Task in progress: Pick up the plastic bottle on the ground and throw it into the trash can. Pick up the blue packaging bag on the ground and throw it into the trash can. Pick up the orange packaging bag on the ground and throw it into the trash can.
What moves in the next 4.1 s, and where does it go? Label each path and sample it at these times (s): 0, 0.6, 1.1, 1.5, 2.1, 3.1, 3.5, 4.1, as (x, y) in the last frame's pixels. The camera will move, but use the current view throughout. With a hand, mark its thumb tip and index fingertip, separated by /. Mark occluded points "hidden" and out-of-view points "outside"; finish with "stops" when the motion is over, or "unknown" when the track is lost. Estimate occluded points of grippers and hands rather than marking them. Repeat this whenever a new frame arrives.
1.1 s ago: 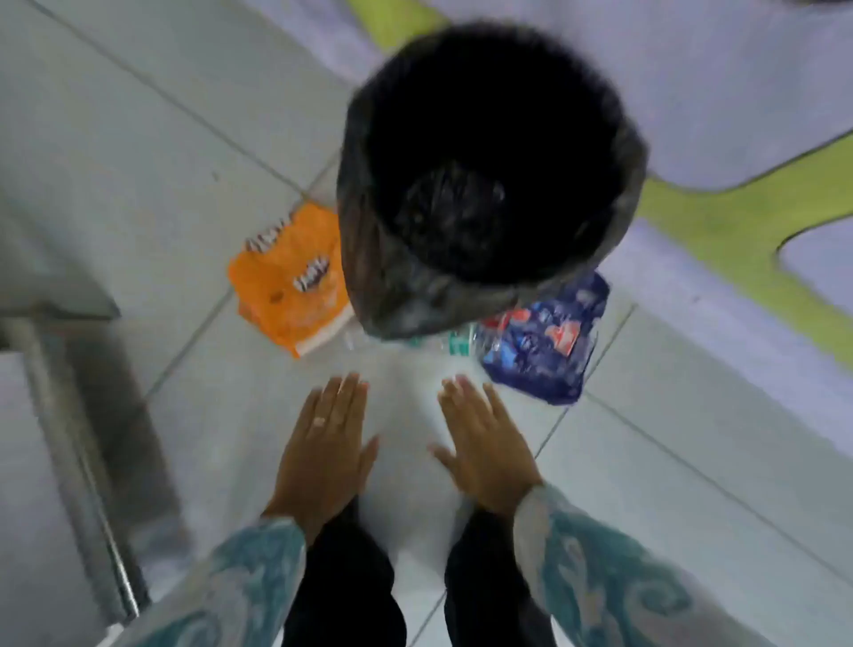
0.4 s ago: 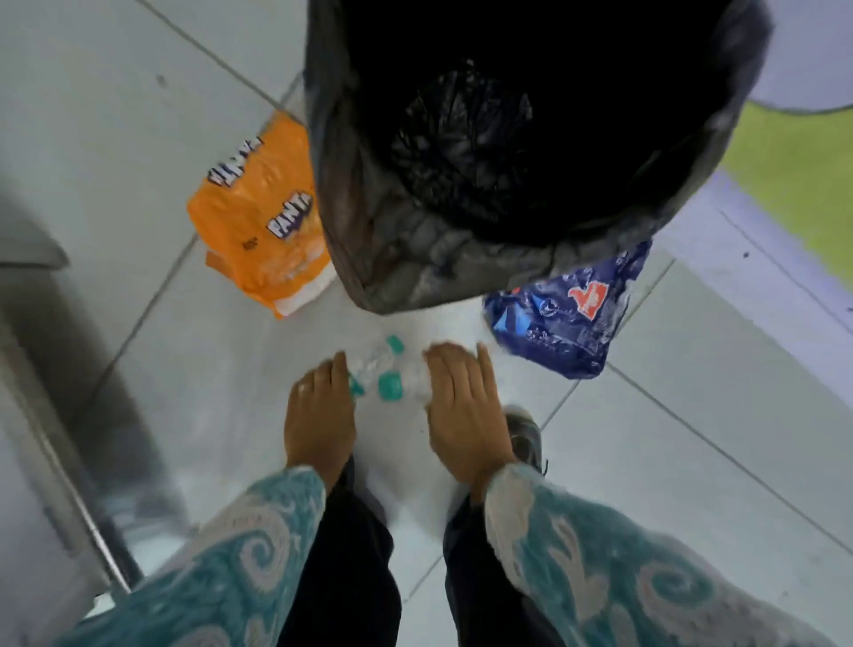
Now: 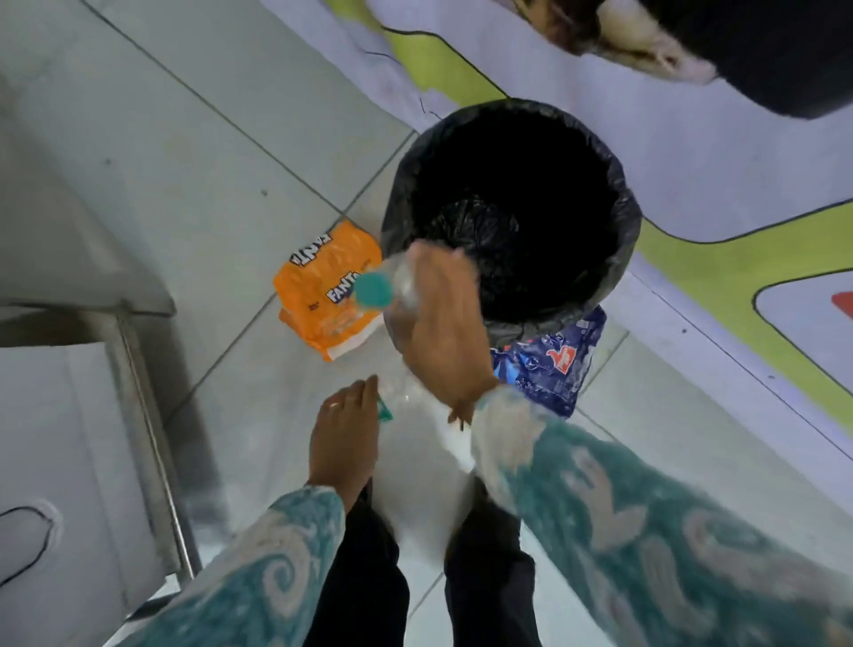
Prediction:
clear plastic bottle with teal cap: (403, 284) (498, 236) (498, 236) (498, 236) (498, 236) hidden hidden hidden
clear plastic bottle with teal cap: (388, 399) (424, 259) (466, 243) (466, 243) (466, 243) hidden hidden hidden
blue packaging bag: (549, 360) (549, 360) (549, 360) (549, 360) (494, 440) (487, 236) stops
orange Fanta packaging bag: (331, 289) (331, 289) (331, 289) (331, 289) (331, 289) (331, 289) (331, 289) (246, 314)
left hand: (369, 437)/(370, 388) (466, 302)/(408, 255) (479, 428)/(447, 395) (480, 405)/(469, 375) (488, 459)/(465, 415) (310, 370)/(279, 344) (360, 349)/(353, 313) (296, 410)/(316, 333)
right hand: (410, 272)/(425, 246) (498, 392)/(528, 394) (515, 381)/(550, 376) (513, 407)/(513, 382) (534, 436)/(531, 412) (370, 371)/(395, 334) (382, 376)/(402, 347) (382, 365)/(426, 303)

